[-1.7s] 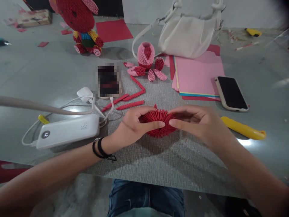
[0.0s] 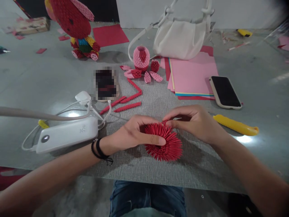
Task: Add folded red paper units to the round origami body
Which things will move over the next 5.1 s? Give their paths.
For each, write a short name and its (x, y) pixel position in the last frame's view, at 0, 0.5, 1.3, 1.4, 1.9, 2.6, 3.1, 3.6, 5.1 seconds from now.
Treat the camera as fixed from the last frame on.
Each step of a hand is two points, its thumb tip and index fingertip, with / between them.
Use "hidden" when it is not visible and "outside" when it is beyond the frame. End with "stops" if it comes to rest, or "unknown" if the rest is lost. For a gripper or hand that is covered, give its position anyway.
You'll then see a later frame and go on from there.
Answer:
round red origami body: (163, 142) (158, 131) (158, 131) (157, 131) (157, 129) (158, 131) (161, 138) (160, 135) (155, 126)
folded red paper unit: (164, 123) (176, 115) (172, 122) (169, 122) hidden hidden hidden hidden hidden
left hand: (168, 143)/(171, 135) (166, 133)/(164, 125) (164, 134)/(164, 126) (165, 132)/(163, 126) (164, 133)/(161, 127) (164, 136)/(161, 130) (165, 144)/(166, 135) (164, 136)/(163, 129) (161, 128)/(156, 126)
right hand: (162, 124)/(162, 123) (176, 113)/(176, 111) (170, 119)/(171, 119) (168, 123)/(171, 120) (165, 123)/(168, 121) (169, 118)/(171, 122) (164, 124)/(165, 125) (166, 115)/(166, 117) (163, 121)/(166, 124)

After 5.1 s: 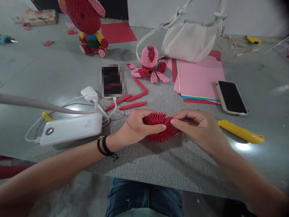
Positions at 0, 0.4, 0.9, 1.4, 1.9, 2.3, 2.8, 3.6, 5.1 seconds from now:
round red origami body: (160, 127) (165, 132) (167, 138) (163, 133) (162, 133) (161, 135) (160, 136) (166, 138) (166, 122)
left hand: (166, 129)/(161, 126) (171, 134)/(169, 128) (170, 145)/(172, 135) (171, 136)/(168, 133) (171, 135)/(165, 135) (169, 138)/(164, 139) (168, 138)/(161, 139) (171, 144)/(170, 135) (169, 125)/(167, 115)
right hand: (169, 122)/(171, 125) (179, 114)/(176, 114) (172, 121)/(172, 122) (178, 118)/(177, 118) (175, 120)/(175, 119) (171, 128)/(173, 127) (168, 129)/(170, 131) (171, 126)/(168, 120) (177, 116)/(175, 113)

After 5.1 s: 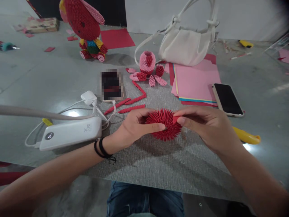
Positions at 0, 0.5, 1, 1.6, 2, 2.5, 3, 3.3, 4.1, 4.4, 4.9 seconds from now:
round red origami body: (164, 124) (167, 129) (165, 132) (162, 129) (162, 129) (161, 128) (160, 128) (160, 130) (160, 132) (162, 132) (168, 136)
folded red paper unit: (176, 119) (174, 120) (173, 122) (171, 123) (175, 118) (177, 118) (172, 121) hidden hidden hidden hidden
left hand: (167, 127)/(165, 118) (164, 126)/(165, 123) (164, 120)/(164, 124) (168, 128)/(165, 125) (168, 126)/(163, 125) (166, 126)/(162, 125) (167, 127)/(163, 124) (168, 130)/(164, 129) (168, 130)/(163, 130) (170, 131)/(166, 129) (170, 134)/(170, 128)
right hand: (174, 119)/(173, 116) (173, 120)/(172, 118) (171, 122)/(171, 120) (172, 122)/(170, 120) (174, 118)/(173, 117) (175, 117)/(174, 117) (172, 120)/(172, 120) (168, 126)/(168, 126) (171, 126)/(172, 128) (171, 123)/(174, 127) (168, 124)/(167, 122)

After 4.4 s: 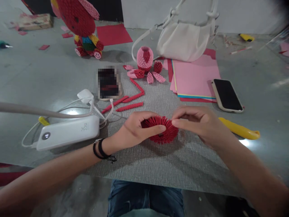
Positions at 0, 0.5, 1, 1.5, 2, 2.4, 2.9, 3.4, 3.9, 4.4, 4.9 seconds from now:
round red origami body: (161, 130) (166, 133) (161, 131) (158, 133) (162, 131) (163, 130) (160, 130) (158, 131) (160, 131) (164, 135) (163, 133)
folded red paper unit: hidden (168, 119) (177, 116) (174, 121) (176, 119) (176, 119) (174, 122) hidden hidden hidden hidden
left hand: (168, 129)/(165, 126) (168, 132)/(169, 126) (168, 129)/(165, 126) (167, 133)/(165, 129) (169, 135)/(167, 126) (168, 137)/(167, 129) (168, 137)/(166, 129) (166, 133)/(160, 132) (166, 135)/(163, 132) (166, 140)/(168, 133) (167, 138)/(168, 129)
right hand: (170, 121)/(172, 124) (167, 121)/(165, 119) (177, 114)/(177, 111) (173, 120)/(173, 118) (175, 118)/(174, 116) (175, 118)/(175, 116) (173, 120)/(173, 118) (167, 129)/(169, 126) (170, 125)/(172, 127) (167, 127)/(165, 124) (167, 120)/(167, 120)

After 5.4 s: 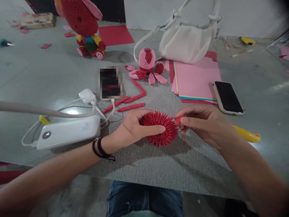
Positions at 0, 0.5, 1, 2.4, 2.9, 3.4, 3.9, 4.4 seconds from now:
round red origami body: (160, 128) (160, 128) (159, 129) (158, 128) (158, 128) (165, 148) (163, 139) (157, 123)
strip of stacked red paper units: (131, 107) (131, 107) (131, 107) (131, 107) (131, 107) (127, 107) (143, 107) (150, 104)
folded red paper unit: (178, 120) (177, 120) (177, 121) (171, 123) hidden hidden hidden hidden
left hand: (166, 133)/(163, 125) (167, 133)/(164, 126) (167, 134)/(163, 126) (166, 130)/(157, 130) (167, 129)/(161, 128) (177, 157)/(170, 149) (174, 145)/(169, 137) (166, 123)/(161, 119)
right hand: (178, 121)/(177, 117) (177, 121)/(176, 118) (176, 121)/(176, 119) (168, 127)/(172, 125) (169, 128)/(173, 128) (142, 107)/(138, 103) (157, 111)/(158, 114) (172, 123)/(162, 122)

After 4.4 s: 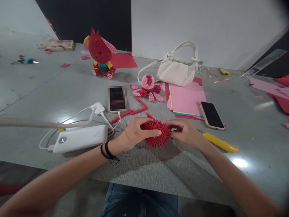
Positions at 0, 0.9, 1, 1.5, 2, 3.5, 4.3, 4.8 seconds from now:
round red origami body: (156, 133) (155, 137) (156, 136) (158, 138) (161, 140) (161, 143) (161, 142) (160, 145)
strip of stacked red paper units: (151, 118) (169, 123) (173, 121) (186, 122) (183, 124) (176, 126) stops
left hand: (163, 134)/(160, 130) (164, 138)/(159, 136) (164, 138)/(160, 135) (166, 140)/(163, 136) (165, 148)/(165, 138) (168, 150)/(167, 143) (167, 148)/(161, 146) (166, 150)/(162, 148)
right hand: (168, 134)/(160, 133) (167, 137)/(165, 139) (166, 134)/(164, 135) (173, 129)/(174, 125) (172, 131)/(173, 129) (172, 130)/(171, 134) (171, 130)/(171, 136) (171, 134)/(171, 139)

